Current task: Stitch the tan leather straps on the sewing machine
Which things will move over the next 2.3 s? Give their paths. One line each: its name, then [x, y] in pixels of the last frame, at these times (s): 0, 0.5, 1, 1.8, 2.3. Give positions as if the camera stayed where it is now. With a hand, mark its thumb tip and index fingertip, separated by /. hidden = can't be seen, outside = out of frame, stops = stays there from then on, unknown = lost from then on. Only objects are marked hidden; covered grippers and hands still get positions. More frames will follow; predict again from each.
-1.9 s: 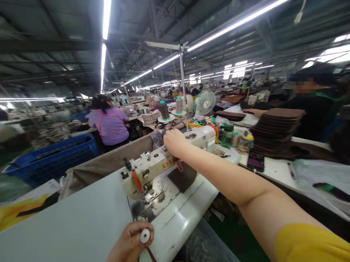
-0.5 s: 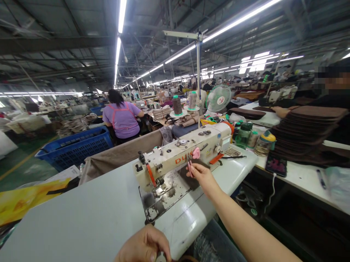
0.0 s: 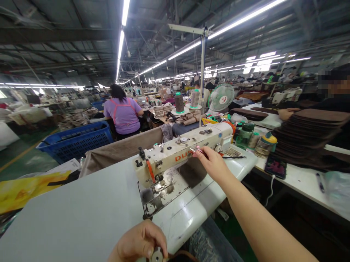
silver metal bobbin: [157, 256] [156, 253] [152, 222] [143, 201] [143, 199]
pink thread snips: [198, 151] [186, 142] [184, 161] [163, 231] [180, 230]
tan leather strap: [180, 256] [181, 252] [162, 250] [154, 244] [156, 247]
left hand: [151, 250]/[166, 254] [150, 248]/[164, 249] [148, 221]/[158, 215] [141, 203]/[147, 195] [139, 204]/[145, 195]
right hand: [197, 151]/[196, 155] [188, 145]/[193, 147] [185, 164]/[188, 169] [163, 230]/[172, 238] [173, 237]/[186, 238]

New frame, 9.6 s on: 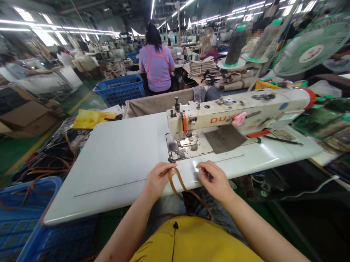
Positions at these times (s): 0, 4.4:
pink thread snips: [207, 174] [270, 125]
left hand: [175, 171]/[176, 166] [174, 163]/[178, 164]
right hand: [202, 169]/[198, 167] [261, 125]/[254, 122]

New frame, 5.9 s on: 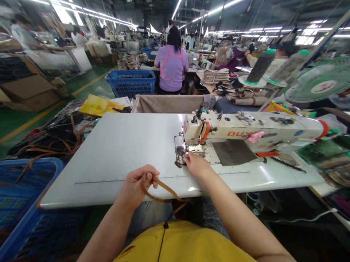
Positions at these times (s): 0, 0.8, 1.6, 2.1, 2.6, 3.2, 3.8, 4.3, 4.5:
pink thread snips: hidden [184, 176] [186, 189] [182, 185] [181, 180] [177, 180] stops
tan leather strap: [161, 186] [164, 181] [166, 179] [166, 181] [166, 183] [165, 183] stops
left hand: [150, 173]/[155, 174] [161, 167]/[165, 170] [159, 163]/[164, 174] [167, 170]/[169, 180] [171, 171]/[169, 180] [170, 173]/[168, 182] stops

